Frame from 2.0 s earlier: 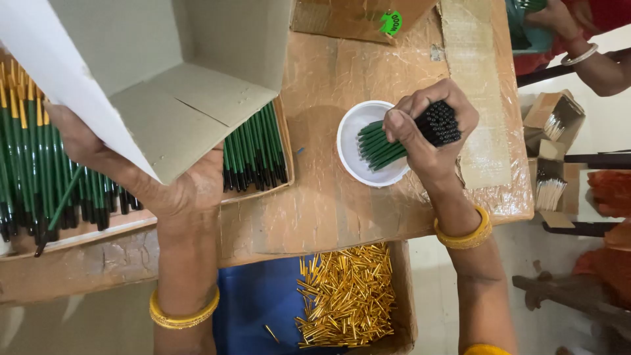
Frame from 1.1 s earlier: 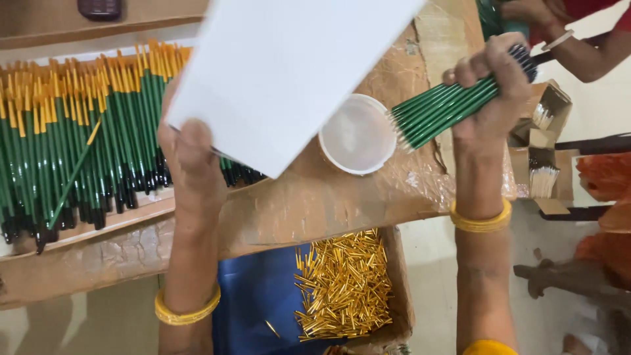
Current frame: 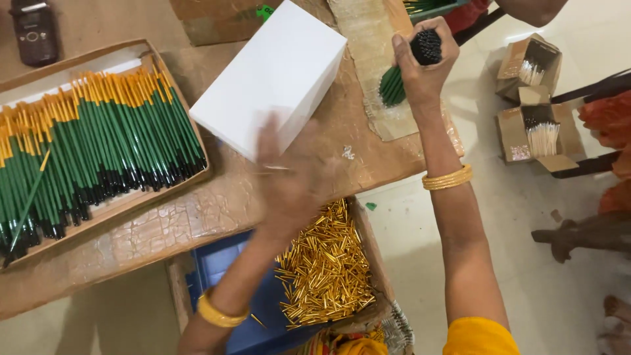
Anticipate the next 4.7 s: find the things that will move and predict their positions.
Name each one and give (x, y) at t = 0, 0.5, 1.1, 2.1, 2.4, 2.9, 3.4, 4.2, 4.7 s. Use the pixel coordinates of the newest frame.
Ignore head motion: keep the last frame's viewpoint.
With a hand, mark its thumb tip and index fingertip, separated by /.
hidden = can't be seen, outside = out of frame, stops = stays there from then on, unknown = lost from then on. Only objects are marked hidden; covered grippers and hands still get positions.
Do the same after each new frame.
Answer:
bundle of green brush handles: (409, 67) (411, 40) (410, 72) (245, 324) (233, 328) (240, 318) (202, 331) (218, 312) (215, 313)
left hand: (339, 163)/(319, 130) (404, 186)/(387, 134) (403, 187)/(387, 136) (260, 332)/(263, 309) (250, 322)/(246, 317) (260, 333)/(258, 322) (226, 339)/(220, 318) (241, 319)/(239, 305) (236, 320)/(241, 312)
right hand: (396, 33)/(415, 35) outside/(428, 9) (404, 37)/(419, 44) outside (282, 336)/(267, 334) (289, 311)/(282, 304) (284, 319)/(277, 315) (270, 244)/(253, 235) (269, 251)/(266, 250)

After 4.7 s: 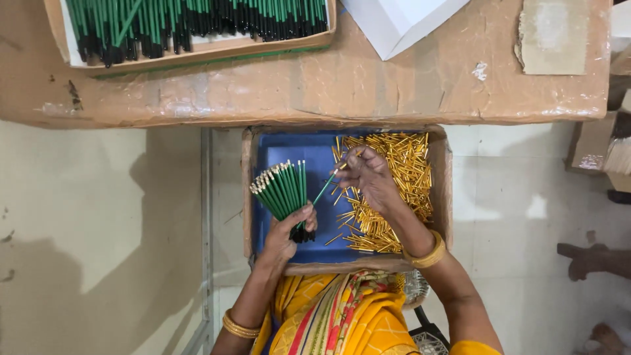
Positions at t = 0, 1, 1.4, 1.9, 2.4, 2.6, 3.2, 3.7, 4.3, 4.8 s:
bundle of green brush handles: (287, 197) (283, 206) (286, 205) (288, 212) (281, 206) (284, 208) (300, 220) (279, 210) (288, 208) (297, 213)
left hand: (306, 209)/(309, 206) (307, 221)/(302, 214) (309, 218)/(310, 212) (298, 223)/(288, 214) (304, 220)/(304, 213) (307, 221)/(308, 217) (313, 227)/(311, 209) (302, 225)/(299, 223) (311, 220)/(312, 215) (306, 225)/(297, 218)
right hand: (354, 157)/(349, 156) (334, 179)/(335, 176) (347, 171)/(343, 170) (345, 206)/(332, 193) (341, 171)/(337, 171) (342, 172)/(341, 175) (334, 181)/(336, 185) (318, 160)/(305, 148) (342, 176)/(342, 175) (332, 164)/(340, 157)

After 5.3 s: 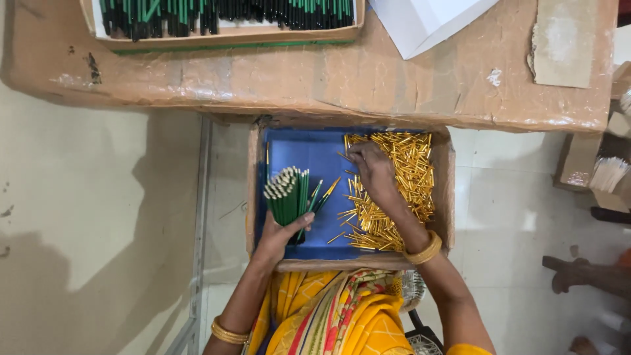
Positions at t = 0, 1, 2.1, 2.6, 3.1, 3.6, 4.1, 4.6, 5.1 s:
bundle of green brush handles: (288, 200) (300, 199) (292, 202) (293, 209) (286, 198) (311, 208) (285, 205) (290, 201) (301, 212)
left hand: (311, 216)/(306, 206) (325, 214)/(321, 211) (317, 215)/(315, 212) (306, 223)/(294, 214) (310, 210)/(309, 201) (322, 219)/(319, 202) (306, 220)/(302, 220) (315, 214)/(314, 209) (297, 223)/(295, 209)
right hand: (354, 155)/(353, 152) (351, 175)/(352, 177) (353, 172)/(353, 175) (347, 149)/(348, 139) (349, 153)/(348, 153) (342, 179)/(342, 182) (340, 148)/(344, 148) (348, 174)/(346, 175) (343, 147)/(350, 144)

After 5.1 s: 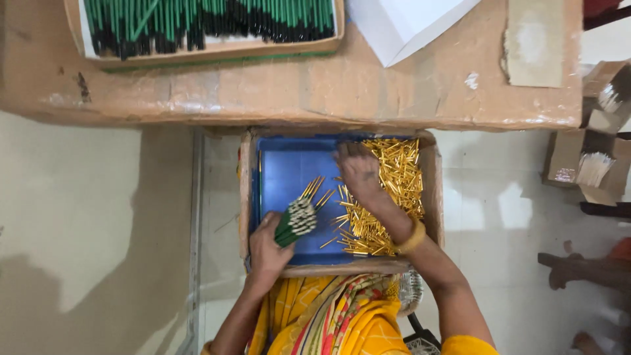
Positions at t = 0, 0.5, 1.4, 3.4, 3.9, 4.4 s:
bundle of green brush handles: (296, 221) (277, 210) (297, 216) hidden hidden (259, 191)
left hand: (292, 232)/(290, 219) (300, 221)/(296, 211) (297, 232)/(294, 214) unknown
right hand: (334, 156)/(341, 153) (347, 150)/(351, 143) (343, 161)/(344, 147) (341, 159)/(348, 153) (339, 173)/(334, 173) (354, 181)/(348, 178)

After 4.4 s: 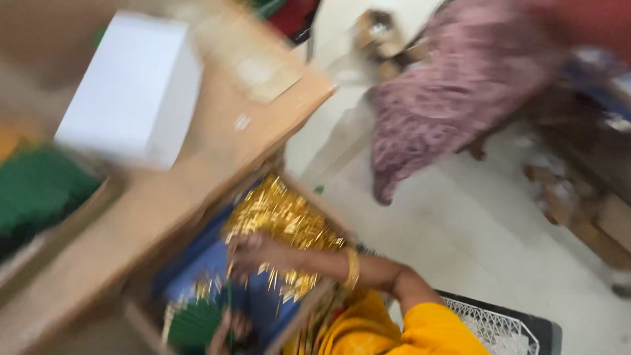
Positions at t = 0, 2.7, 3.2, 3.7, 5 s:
bundle of green brush handles: (197, 323) hidden hidden hidden (218, 328)
right hand: (234, 256)/(231, 257) (231, 293)/(240, 290) (208, 257)/(213, 248) (238, 249)/(235, 243) (231, 247)/(220, 241)

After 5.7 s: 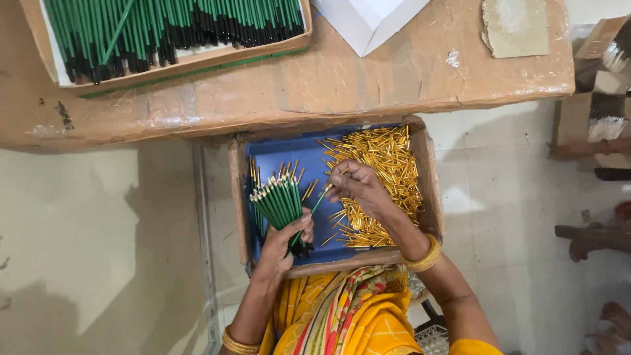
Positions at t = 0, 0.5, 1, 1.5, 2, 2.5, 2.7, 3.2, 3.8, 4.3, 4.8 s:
bundle of green brush handles: (282, 209) (299, 222) (279, 209) (294, 190) (291, 188) (288, 187) (285, 189) (301, 207) (284, 197) (270, 195) (264, 193)
left hand: (306, 219)/(308, 213) (299, 235)/(293, 216) (296, 222)/(291, 218) (316, 200)/(317, 196) unknown
right hand: (337, 176)/(333, 179) (318, 180)/(324, 178) (332, 148)/(329, 139) (351, 155)/(347, 156) (333, 173)/(331, 171) (335, 163)/(336, 163) (338, 169)/(337, 169) (331, 177)/(331, 178) (342, 129)/(339, 128) (329, 135)/(327, 126) (342, 133)/(332, 109)

